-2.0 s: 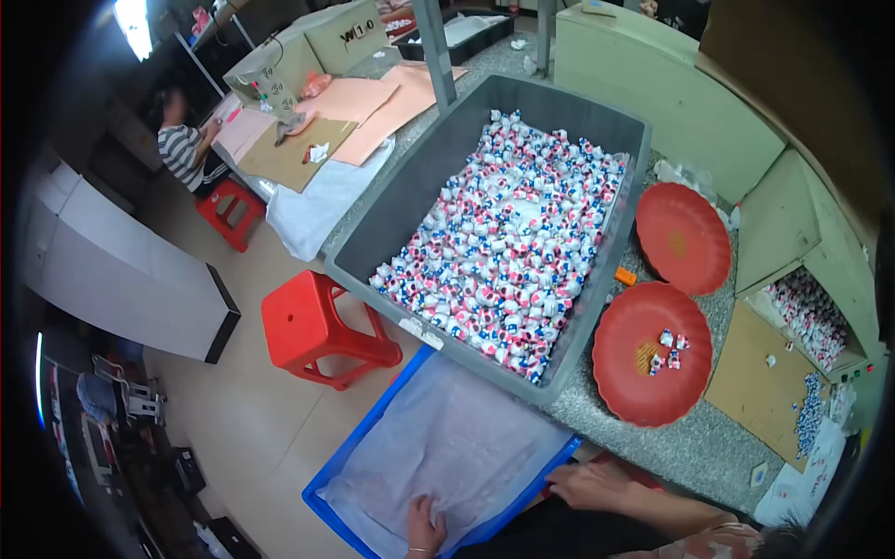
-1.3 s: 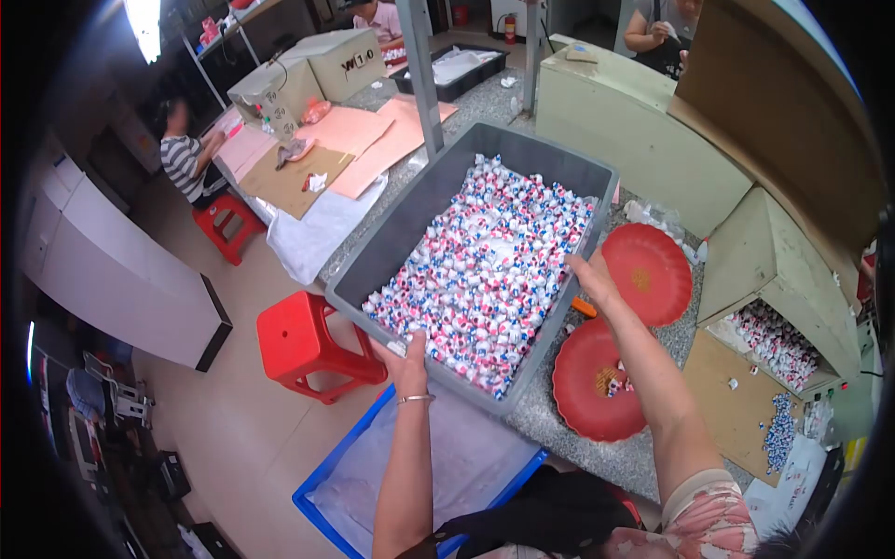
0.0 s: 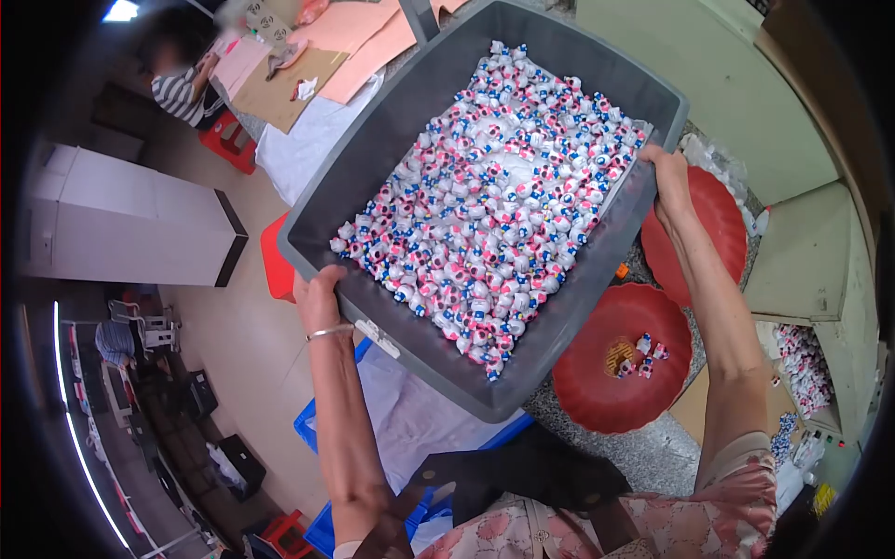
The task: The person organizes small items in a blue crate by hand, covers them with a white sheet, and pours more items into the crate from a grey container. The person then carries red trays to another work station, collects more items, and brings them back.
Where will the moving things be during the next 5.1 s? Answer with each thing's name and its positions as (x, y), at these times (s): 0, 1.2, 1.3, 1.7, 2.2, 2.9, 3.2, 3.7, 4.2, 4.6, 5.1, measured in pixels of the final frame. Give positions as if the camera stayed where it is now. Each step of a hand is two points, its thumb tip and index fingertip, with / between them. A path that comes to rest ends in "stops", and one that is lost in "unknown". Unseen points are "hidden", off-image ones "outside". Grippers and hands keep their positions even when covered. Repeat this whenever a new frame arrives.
grey plastic container: (485, 207) (336, 524) (345, 519) (356, 513) (364, 510) (350, 524) (336, 541) (321, 540) (320, 553) stops
left hand: (340, 268)/(328, 240) outside outside outside outside outside outside outside outside stops
right hand: (647, 150)/(643, 144) (450, 484)/(457, 467) (456, 475)/(466, 462) (467, 465)/(475, 456) (479, 458)/(476, 453) (449, 465)/(437, 467) (437, 484)/(419, 484) (411, 501)/(417, 483) (405, 505)/(406, 501) (397, 510)/(400, 505) (403, 501)/(412, 491)

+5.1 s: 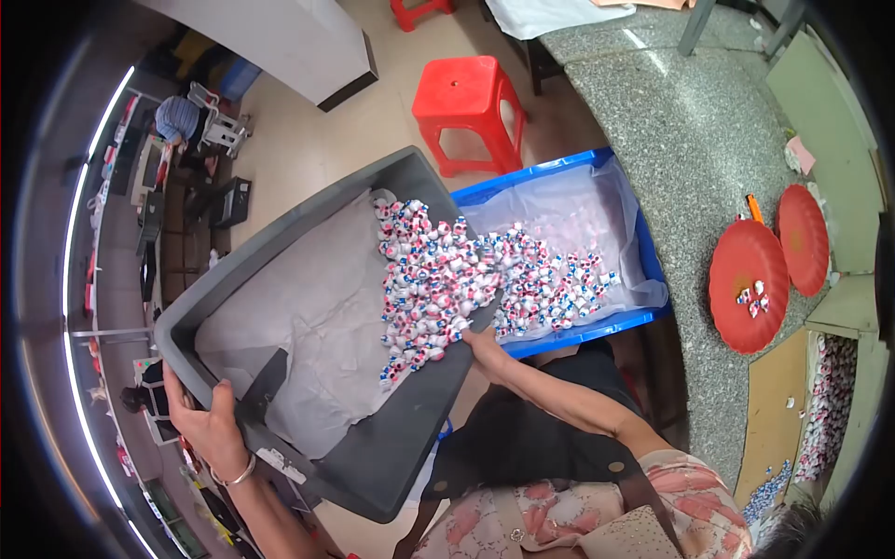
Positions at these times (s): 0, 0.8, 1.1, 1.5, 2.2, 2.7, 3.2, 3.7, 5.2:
grey plastic container: (329, 331) (329, 338) (354, 321) (433, 285) (619, 164) (677, 141) (684, 98) (728, 111) (728, 111)
red scalloped tray: (748, 285) (748, 285) (748, 285) (748, 285) (748, 285) (748, 285) (748, 285) (772, 254) (796, 290)
red stool with a box strapped on top: (647, 403) (647, 403) (647, 403) (647, 403) (647, 403) (647, 403) (647, 403) (647, 403) (659, 497)
left hand: (219, 385)/(177, 349) (200, 413)/(163, 381) (209, 389)/(172, 347) (248, 357)/(238, 328) (455, 142)/(441, 131) (540, 63)/(539, 72) (652, 128)/(622, 103) (701, 265)/(698, 263) (818, 350)/(824, 335)
right hand: (458, 329)/(467, 328) (448, 336)/(457, 330) (485, 328)/(491, 319) (559, 300)/(586, 283) (742, 212)/(748, 213) (787, 197)/(777, 205) (786, 326)/(789, 332) (794, 303)/(790, 314) (692, 514)/(692, 512)

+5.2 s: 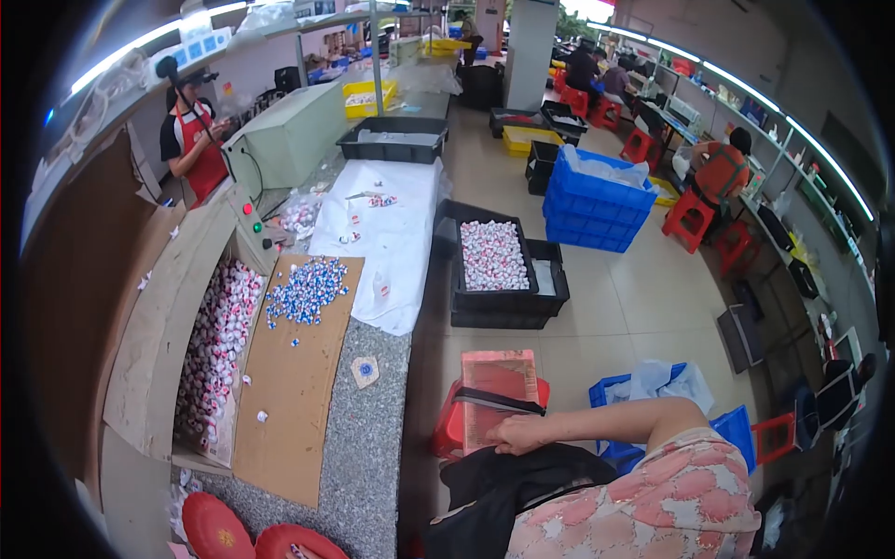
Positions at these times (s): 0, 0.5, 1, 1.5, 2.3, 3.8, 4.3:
right hand: (496, 452)/(491, 443) (425, 449)/(418, 443) unknown

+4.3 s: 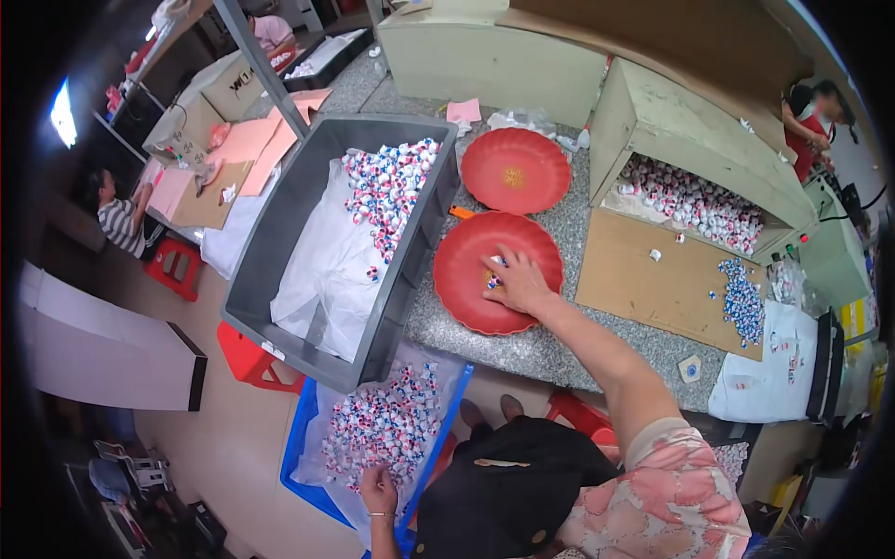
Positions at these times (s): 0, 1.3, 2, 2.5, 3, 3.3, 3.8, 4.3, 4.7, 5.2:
red scalloped tray: (496, 273) (525, 363) outside outside outside outside outside outside (223, 534) (188, 508)
handful of small white, pink and blue toys: (496, 273) (564, 295) hidden hidden hidden hidden hidden hidden hidden hidden
left hand: (384, 471)/(386, 468) (464, 426)/(454, 406) outside outside outside outside outside outside outside outside
right hand: (489, 292)/(489, 260) (540, 290)/(521, 323) (404, 483)/(391, 463) outside outside outside outside outside (205, 548)/(209, 549) (174, 526)/(177, 526)

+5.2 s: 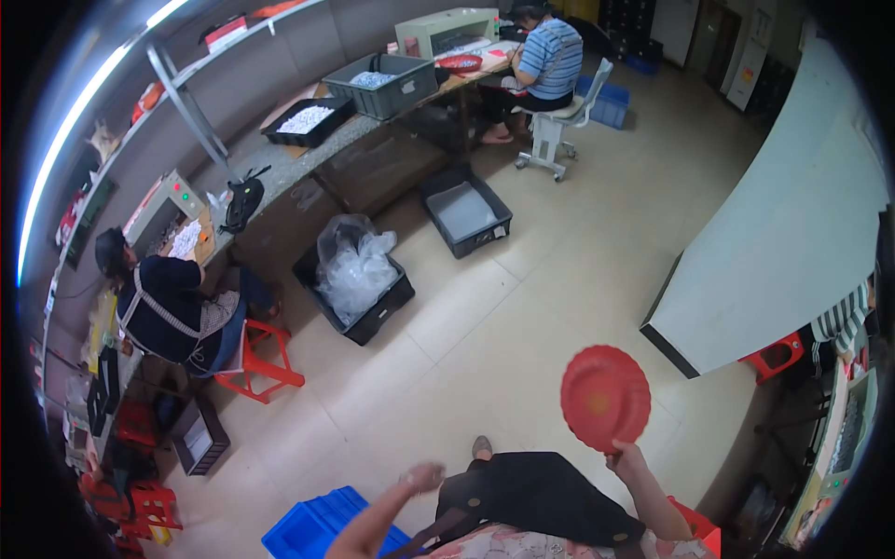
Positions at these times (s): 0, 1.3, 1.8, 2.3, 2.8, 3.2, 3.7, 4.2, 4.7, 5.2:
red scalloped tray: (606, 398) (585, 94) (547, 47) (518, 38) (501, 29) (497, 19) (485, 10) (536, 7) hidden hidden
red scalloped tray: (460, 63) (460, 63) (460, 63) (465, 66) (461, 59) (463, 61) (456, 69) (551, 109) (653, 174) (556, 426)
left hand: (443, 475)/(442, 473) (518, 92)/(515, 95) (509, 38)/(508, 40) (472, 39)/(472, 44) (466, 31)/(464, 32) stops
right hand: (615, 438)/(611, 439) (605, 112)/(604, 117) (568, 58)/(568, 62) (539, 45)/(540, 49) (521, 37)/(520, 41) (514, 30)/(514, 34) (486, 26)/(484, 32) unknown

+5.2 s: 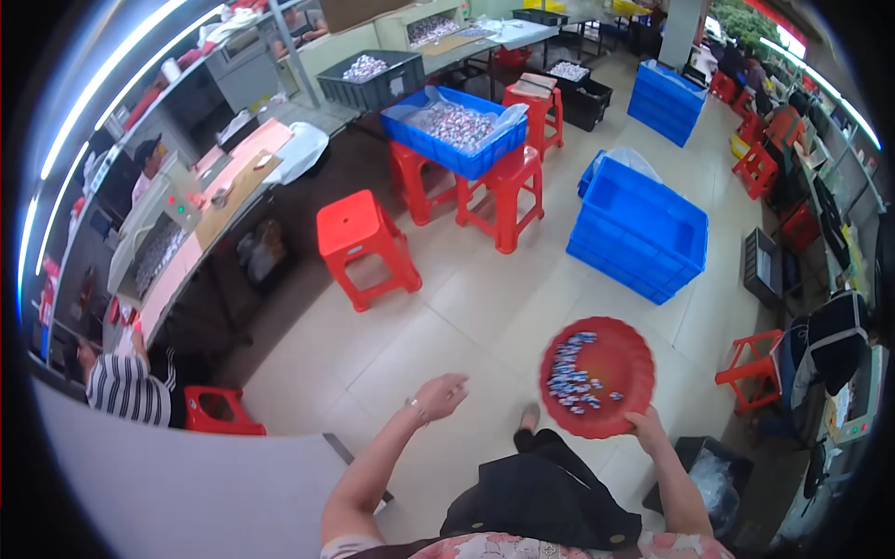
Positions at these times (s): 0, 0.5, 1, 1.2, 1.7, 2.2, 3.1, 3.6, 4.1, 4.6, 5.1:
red scalloped tray: (597, 377) (640, 176) (597, 81) (579, 65) (560, 42) (523, 23) (483, 7) (472, 5) (459, 29) (445, 46) (445, 46)
left hand: (464, 394)/(464, 380) (477, 223)/(475, 226) (491, 92)/(491, 94) (507, 66)/(507, 67) (519, 53)/(519, 55) (509, 52)/(508, 54) (462, 48)/(462, 49) (459, 44)/(458, 45) (465, 27)/(462, 29) (471, 29)/(464, 33) (483, 75)/(478, 78)
right hand: (627, 413)/(623, 399) (651, 177)/(649, 177) (599, 75)/(599, 78) (583, 59)/(583, 61) (566, 36)/(566, 39) (534, 20)/(533, 22) (489, 5)/(491, 5) (480, 1)/outside (473, 15)/(470, 16) (467, 26)/(466, 30) (485, 41)/(483, 41)

